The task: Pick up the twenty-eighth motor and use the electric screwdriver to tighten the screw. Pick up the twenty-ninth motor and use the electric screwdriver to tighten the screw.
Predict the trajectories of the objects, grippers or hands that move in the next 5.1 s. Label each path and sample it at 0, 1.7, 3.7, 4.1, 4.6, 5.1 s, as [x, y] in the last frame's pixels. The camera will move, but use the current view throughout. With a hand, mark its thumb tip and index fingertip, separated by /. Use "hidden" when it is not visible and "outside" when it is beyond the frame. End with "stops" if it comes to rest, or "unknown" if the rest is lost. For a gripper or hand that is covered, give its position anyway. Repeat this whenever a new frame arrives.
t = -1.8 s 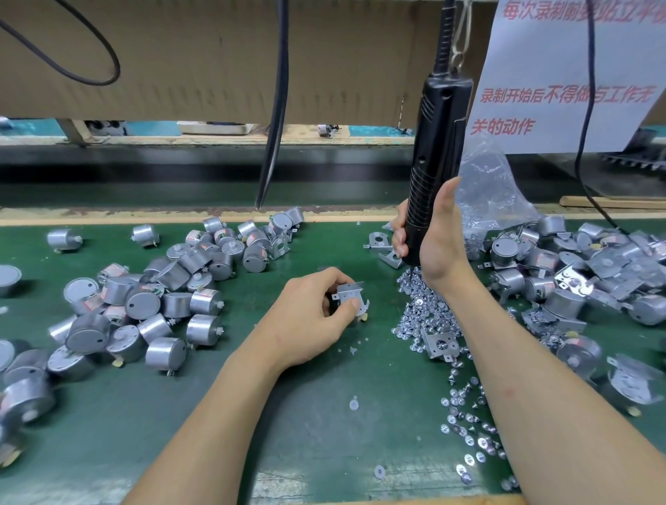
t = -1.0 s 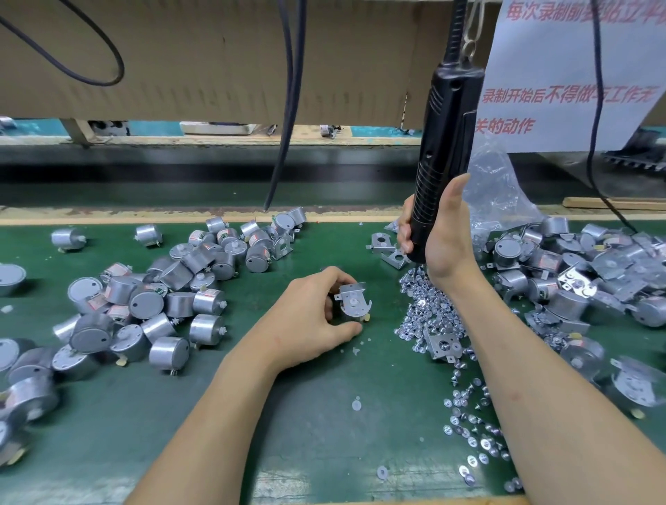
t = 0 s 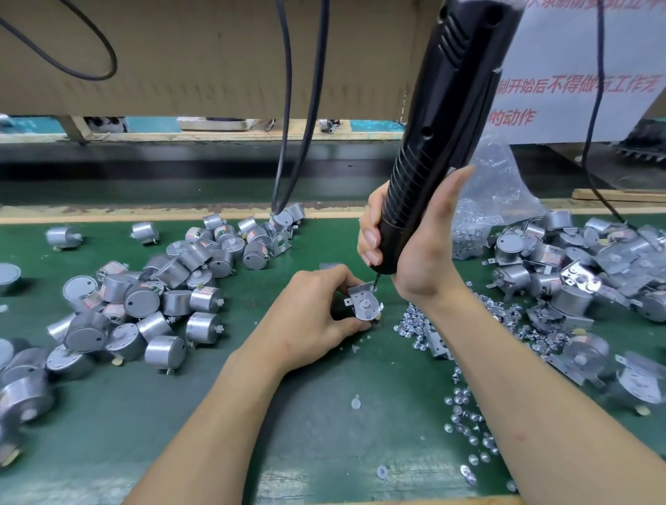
black electric screwdriver: [439, 133] [380, 155] [376, 168] [389, 154] [418, 145] [432, 158]
round silver motor: [203, 328] [203, 328] [203, 328] [254, 304] [316, 276] [359, 300]
left hand: [369, 323]/[360, 299] [376, 316]/[361, 290] [515, 304]/[513, 324] [208, 338]/[206, 302] [328, 278]/[308, 263] [376, 307]/[358, 291]
right hand: [453, 164]/[370, 222] [397, 160]/[346, 231] [395, 166]/[361, 234] [414, 147]/[352, 202] [412, 150]/[389, 188] [466, 153]/[394, 205]

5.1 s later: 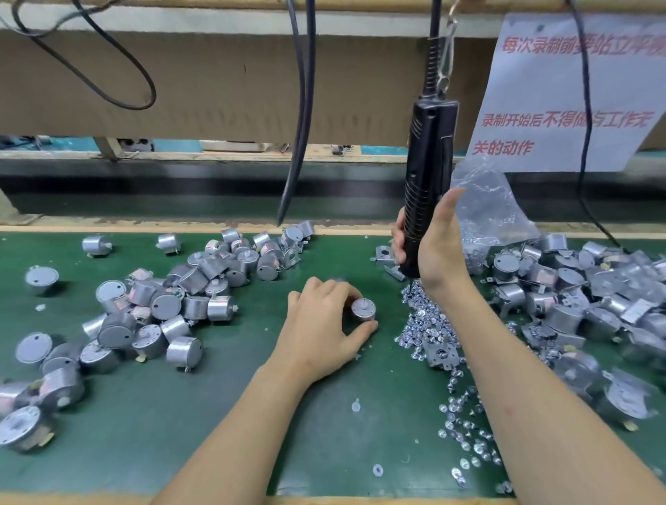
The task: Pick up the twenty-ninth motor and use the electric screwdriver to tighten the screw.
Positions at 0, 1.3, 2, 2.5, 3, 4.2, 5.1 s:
black electric screwdriver: [428, 185] [416, 195] [415, 198] [414, 198] [416, 196] [428, 177] [435, 167]
metal mounting bracket: hidden hidden hidden hidden hidden [347, 278] [361, 306]
left hand: [377, 319]/[361, 303] [373, 319]/[363, 304] [373, 319]/[363, 304] [374, 320]/[363, 305] [391, 324]/[384, 309] [360, 308]/[352, 264] [363, 321]/[365, 298]
right hand: [456, 182]/[395, 225] [444, 192]/[384, 243] [444, 193]/[384, 244] [441, 196]/[381, 247] [446, 193]/[383, 243] [459, 178]/[390, 230] [469, 177]/[391, 224]

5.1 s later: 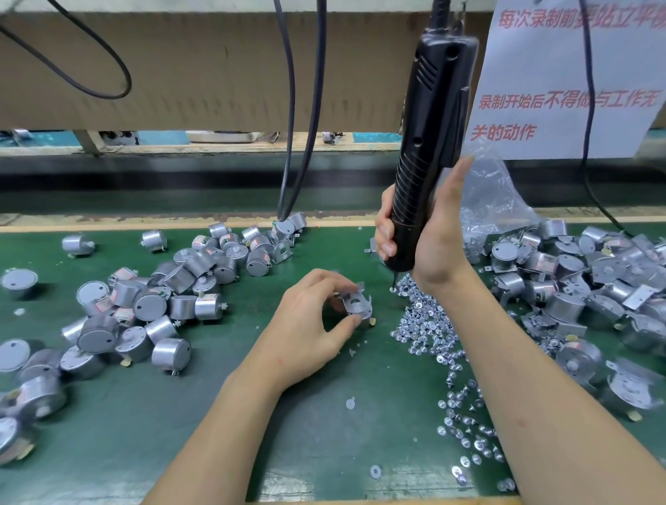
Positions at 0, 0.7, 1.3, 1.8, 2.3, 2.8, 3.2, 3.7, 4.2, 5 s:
black electric screwdriver: [429, 151] [403, 159] [390, 171] [391, 174] [386, 180] [378, 180] [376, 179] [423, 165] [423, 178] [419, 179]
left hand: [358, 316]/[358, 292] [361, 321]/[359, 288] [363, 321]/[354, 297] [364, 319]/[355, 297] [368, 328]/[350, 305] [365, 322]/[347, 301] [367, 322]/[350, 300] [373, 315]/[361, 298] [360, 309]/[364, 298] [372, 326]/[363, 296]
right hand: [465, 160]/[384, 214] [438, 172]/[356, 230] [419, 182]/[347, 241] [419, 184]/[347, 245] [412, 187]/[344, 249] [402, 183]/[344, 252] [406, 182]/[344, 248] [456, 167]/[386, 223] [450, 175]/[389, 229] [449, 178]/[387, 231]

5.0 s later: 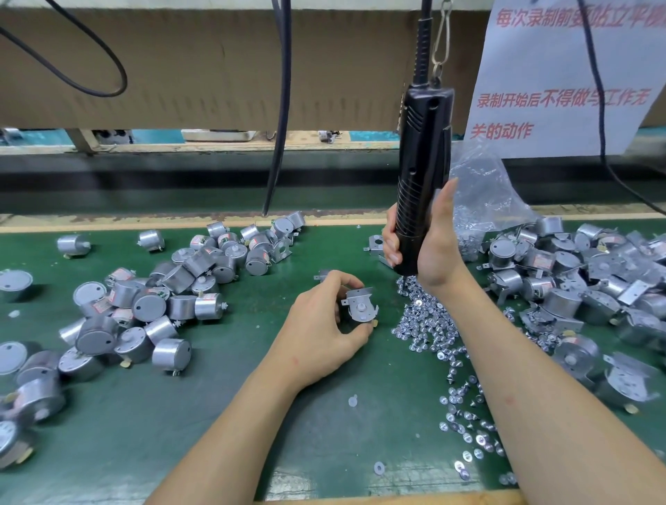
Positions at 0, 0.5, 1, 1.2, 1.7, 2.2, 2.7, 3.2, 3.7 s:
black electric screwdriver: [420, 177] [408, 184] [407, 185] [405, 187] [432, 146] [400, 158] [385, 164] [388, 163] [373, 168]
right hand: [450, 176]/[388, 229] [435, 181]/[377, 237] [432, 180]/[377, 237] [431, 181]/[373, 238] [465, 160]/[383, 217] [429, 168]/[354, 226] [414, 169]/[347, 230] [416, 170]/[348, 230] [401, 170]/[342, 234]

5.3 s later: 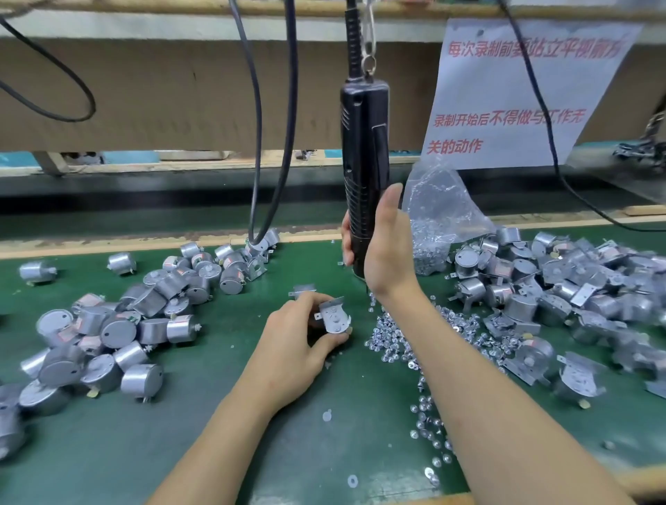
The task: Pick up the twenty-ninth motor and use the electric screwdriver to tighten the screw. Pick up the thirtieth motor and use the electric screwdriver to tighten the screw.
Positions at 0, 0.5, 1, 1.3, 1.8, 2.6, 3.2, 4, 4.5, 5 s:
black electric screwdriver: [365, 177] [351, 189] [336, 201] [312, 209] [299, 215] [350, 180] [351, 181] [354, 179] [381, 187] [382, 197]
round silver motor: [334, 320] [543, 247] hidden hidden hidden hidden hidden hidden hidden hidden
metal mounting bracket: [333, 313] [541, 242] hidden hidden hidden hidden hidden hidden hidden hidden
round silver motor: [142, 381] [142, 381] [142, 381] [151, 370] [164, 355] [254, 346] [275, 348] [302, 350] stops
round silver motor with pink label: [182, 329] [182, 329] [182, 329] [182, 329] [218, 322] [279, 327] hidden hidden [284, 327] [284, 327]
round silver motor: hidden hidden hidden hidden hidden hidden [221, 381] [243, 384] [257, 385] [257, 385]
round silver motor: hidden hidden hidden hidden [186, 324] [242, 320] [255, 316] stops
left hand: [347, 332]/[337, 307] [568, 271]/[534, 263] [423, 366]/[427, 386] [193, 335]/[147, 318] [200, 353]/[154, 315] [270, 349]/[242, 333] [327, 344]/[306, 344] [289, 317]/[270, 327] [245, 261]/[250, 270] [218, 254]/[218, 261]

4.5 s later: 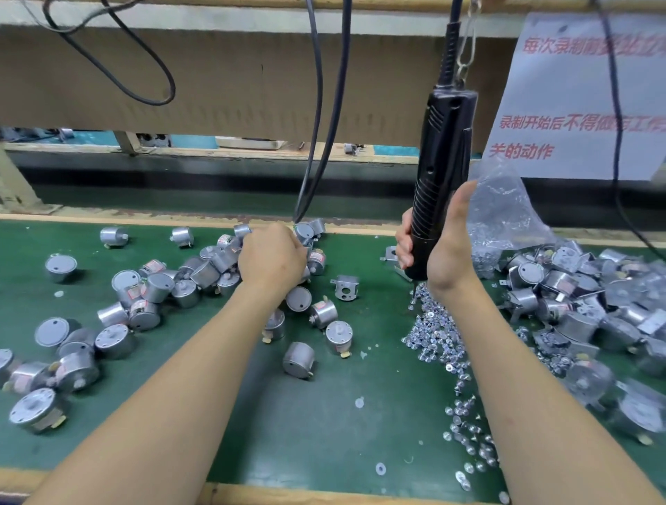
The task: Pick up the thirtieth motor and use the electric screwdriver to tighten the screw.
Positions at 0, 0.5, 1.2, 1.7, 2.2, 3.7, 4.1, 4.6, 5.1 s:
black electric screwdriver: [440, 182] [439, 194] [427, 202] [425, 203] [428, 200] [416, 187] [415, 185] [413, 181] [412, 166]
round silver motor: [339, 336] [339, 336] [339, 336] [339, 336] [339, 336] [348, 332] stops
metal mounting bracket: hidden hidden [297, 264] [304, 269] [307, 271] hidden [326, 301] [340, 312] [345, 320]
left hand: [292, 246]/[296, 256] [270, 236]/[269, 243] [299, 265]/[295, 269] [318, 274]/[305, 259] [318, 283]/[316, 245] [353, 341]/[350, 320] [333, 304]/[346, 278] [354, 327]/[356, 286] [362, 346]/[351, 297]
right hand: [471, 183]/[403, 232] [472, 187]/[411, 246] [460, 194]/[406, 259] [454, 196]/[402, 258] [460, 193]/[402, 255] [445, 193]/[383, 245] [443, 191]/[381, 246] [443, 186]/[376, 244] [434, 183]/[366, 235]

